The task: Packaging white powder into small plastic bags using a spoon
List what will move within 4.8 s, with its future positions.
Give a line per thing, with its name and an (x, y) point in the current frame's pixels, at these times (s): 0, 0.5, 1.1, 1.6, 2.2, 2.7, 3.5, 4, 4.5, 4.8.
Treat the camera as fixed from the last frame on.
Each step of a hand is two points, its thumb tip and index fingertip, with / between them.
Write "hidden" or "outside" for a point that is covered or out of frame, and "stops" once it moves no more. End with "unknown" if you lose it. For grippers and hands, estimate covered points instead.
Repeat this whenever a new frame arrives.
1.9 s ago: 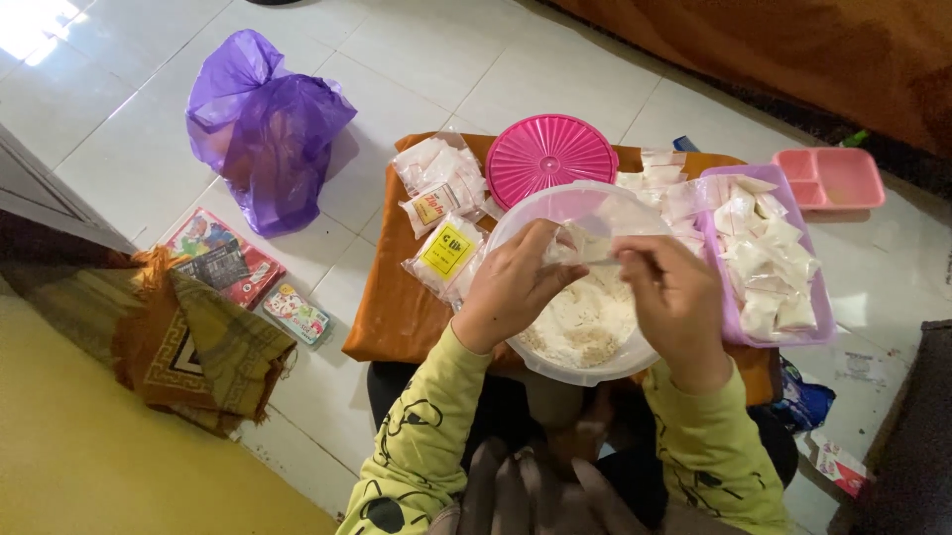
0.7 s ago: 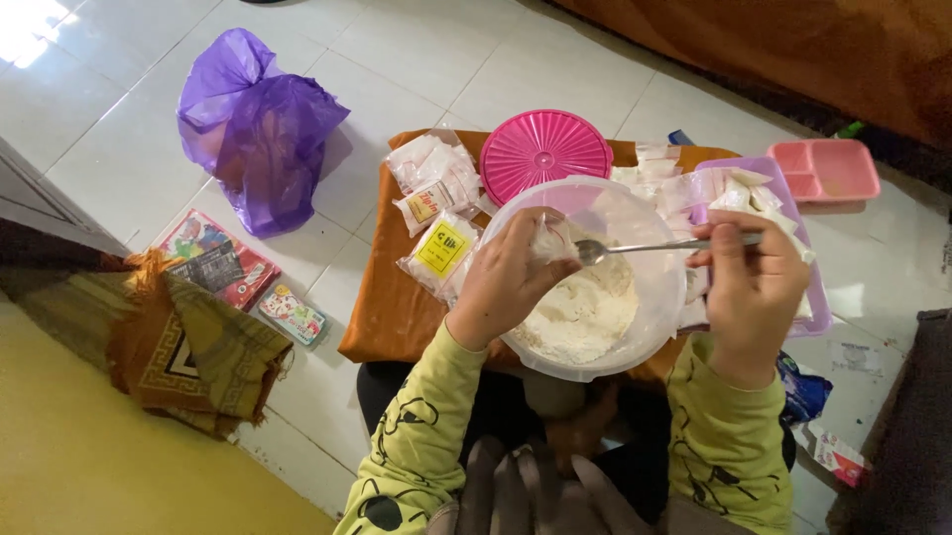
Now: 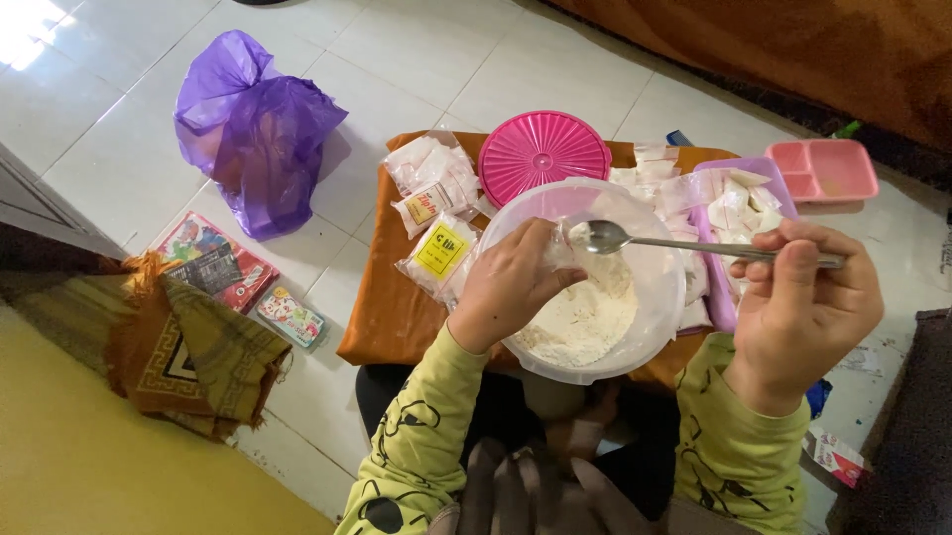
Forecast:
long metal spoon: (702, 247) (622, 290) (662, 244) (575, 287) (613, 259) (701, 230) (618, 278) (677, 252) (587, 264) (573, 293)
left hand: (584, 275)/(551, 237) (582, 281)/(551, 243) (578, 272)/(554, 242) (565, 270)/(551, 235) (576, 264)/(549, 228) (573, 263)/(554, 239) (584, 276)/(557, 247) (582, 274)/(560, 242) (583, 269)/(563, 246) (581, 266)/(559, 244)
right hand: (798, 243)/(796, 233) (690, 333)/(693, 335) (740, 258)/(741, 251) (581, 271)/(574, 270) (650, 235)/(637, 230) (784, 223)/(780, 218) (682, 301)/(680, 301) (796, 284)/(790, 284) (591, 253)/(581, 251) (584, 267)/(576, 264)

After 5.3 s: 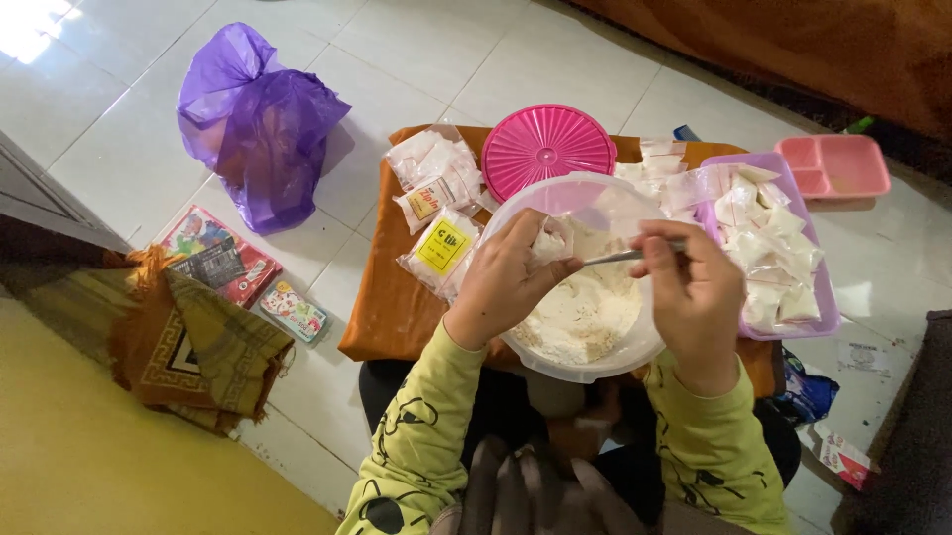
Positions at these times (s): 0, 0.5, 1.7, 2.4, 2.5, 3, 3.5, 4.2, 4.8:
long metal spoon: (613, 257) (718, 232) (630, 246) (577, 291) (586, 277) (688, 225) (686, 250) (667, 230) (569, 293)
right hand: (653, 233)/(641, 224) (810, 232)/(821, 222) (665, 241)/(661, 232) (598, 264)/(584, 260) (610, 250)/(599, 246) (773, 211)/(769, 198) (767, 247)/(771, 233) (741, 238)/(740, 230) (592, 268)/(575, 263)

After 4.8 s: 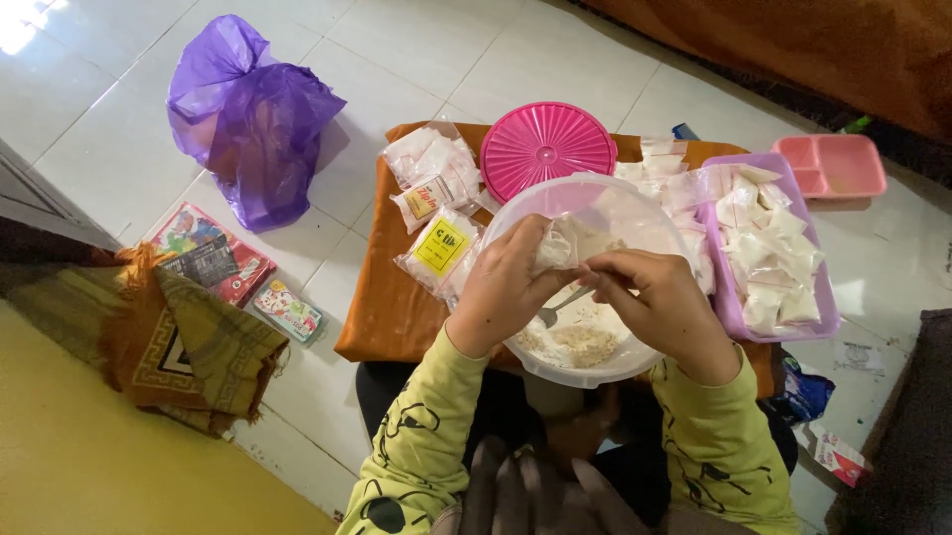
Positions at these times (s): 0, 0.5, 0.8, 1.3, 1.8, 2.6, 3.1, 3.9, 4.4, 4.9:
long metal spoon: (573, 297) (628, 263) (668, 253) (727, 249) (626, 299) (682, 258) (610, 253) (583, 294) (661, 261) (734, 259)
right hand: (596, 272)/(579, 267) (673, 232)/(661, 225) (736, 233)/(730, 224) (855, 249)/(845, 234) (690, 350)/(693, 345) (763, 274)/(771, 257) (637, 238)/(633, 232) (612, 260)/(601, 260) (720, 239)/(713, 232) (819, 245)/(811, 243)

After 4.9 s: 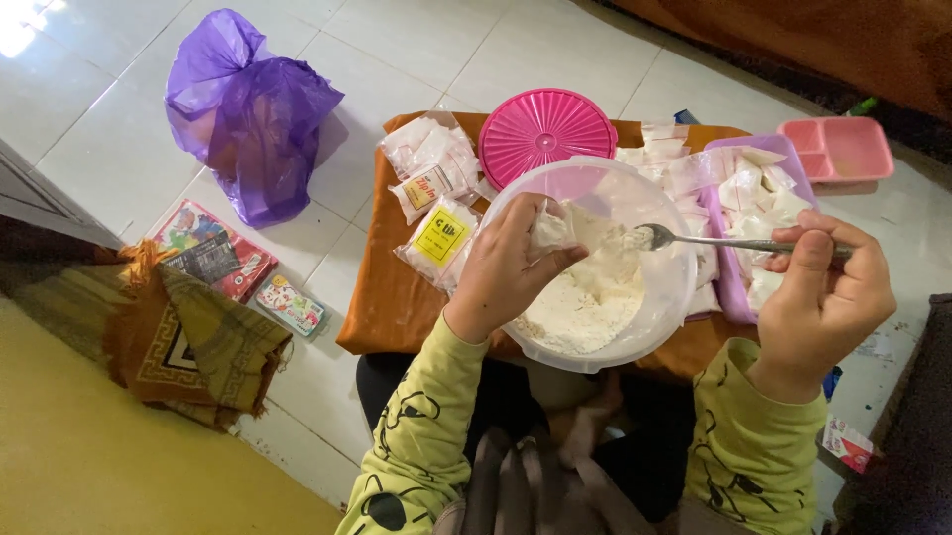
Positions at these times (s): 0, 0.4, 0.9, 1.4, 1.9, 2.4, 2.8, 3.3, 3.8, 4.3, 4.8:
long metal spoon: (732, 242) (751, 238) (639, 251) (672, 242) hidden hidden hidden hidden hidden hidden hidden
small clear plastic bag: (550, 227) (553, 229) (555, 233) (552, 230) (549, 228) (550, 225) (547, 226) (569, 234) (572, 237) stops
left hand: (585, 254)/(557, 216) (586, 256)/(555, 217) (586, 258)/(558, 227) (586, 256)/(555, 208) (588, 248)/(554, 209) (585, 248)/(553, 207) (578, 253)/(552, 210) (592, 252)/(564, 207) (562, 229)/(558, 238) stops
right hand: (818, 226)/(810, 225) (867, 220)/(850, 212) (747, 265)/(740, 261) (824, 374)/(829, 359) (601, 254)/(596, 258) (612, 233)/(608, 211) (586, 234)/(592, 222) (597, 221)/(599, 230) (584, 230)/(586, 239) (591, 229)/(596, 236) (587, 235)/(595, 244)

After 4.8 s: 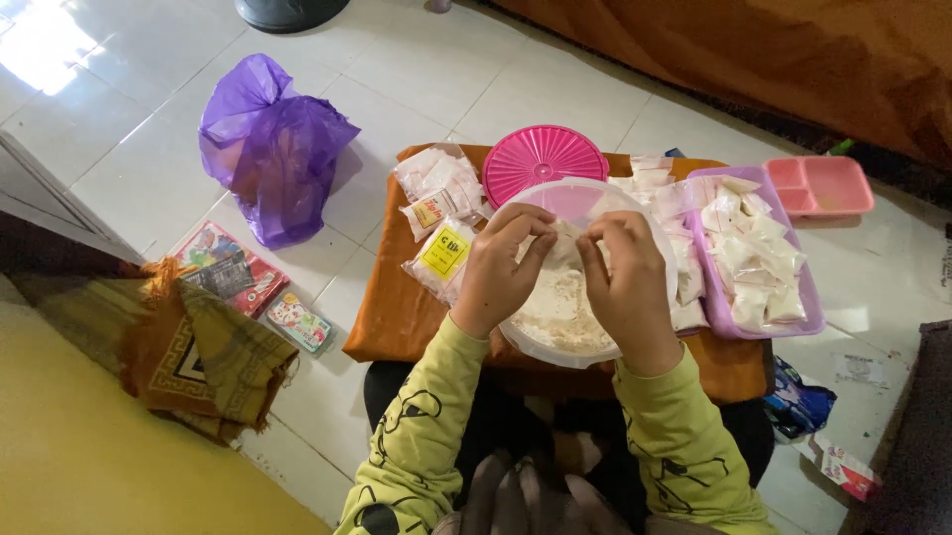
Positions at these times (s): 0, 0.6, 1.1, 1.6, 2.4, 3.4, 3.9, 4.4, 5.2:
left hand: (553, 231)/(553, 241) (553, 230)/(551, 242) (551, 229)/(550, 241) (553, 233)/(554, 241) (542, 226)/(546, 235) (546, 228)/(551, 235) (565, 248)/(560, 226) (562, 254)/(565, 228) (557, 237)/(542, 218)
right hand: (576, 235)/(585, 246) (583, 234)/(588, 244) (576, 233)/(584, 244) (584, 231)/(588, 237) (573, 235)/(574, 247) (568, 242)/(580, 229) (576, 243)/(579, 239) (573, 244)/(584, 239) (597, 234)/(627, 238)

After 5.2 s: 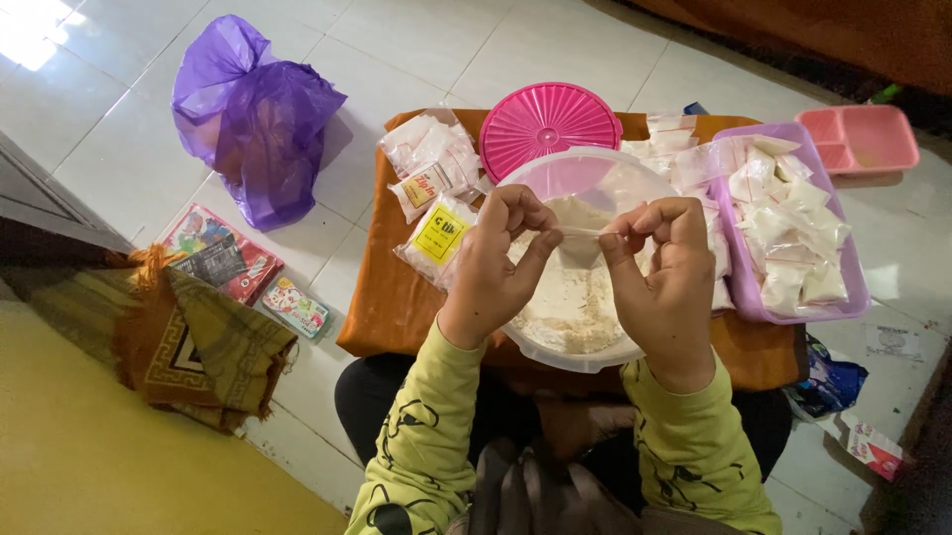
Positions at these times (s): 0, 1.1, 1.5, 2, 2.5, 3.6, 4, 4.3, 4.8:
small clear plastic bag: (580, 238) (565, 242) (567, 243) (590, 241) (717, 265) (690, 248) (717, 252) stops
left hand: (558, 232)/(540, 210) (544, 237)/(522, 245) (545, 235)/(518, 244) (545, 229)/(529, 229) (546, 228)/(532, 229) (543, 225)/(533, 227) (552, 226)/(534, 229) (555, 230)/(539, 230) (562, 242)/(549, 234)
right hand: (604, 227)/(640, 232) (586, 243)/(589, 224) (591, 238)/(588, 224) (624, 230)/(617, 230) (740, 252)/(737, 255) (640, 276)/(665, 237) (703, 294)/(720, 254) (810, 244)/(821, 217) (725, 151)/(750, 152)

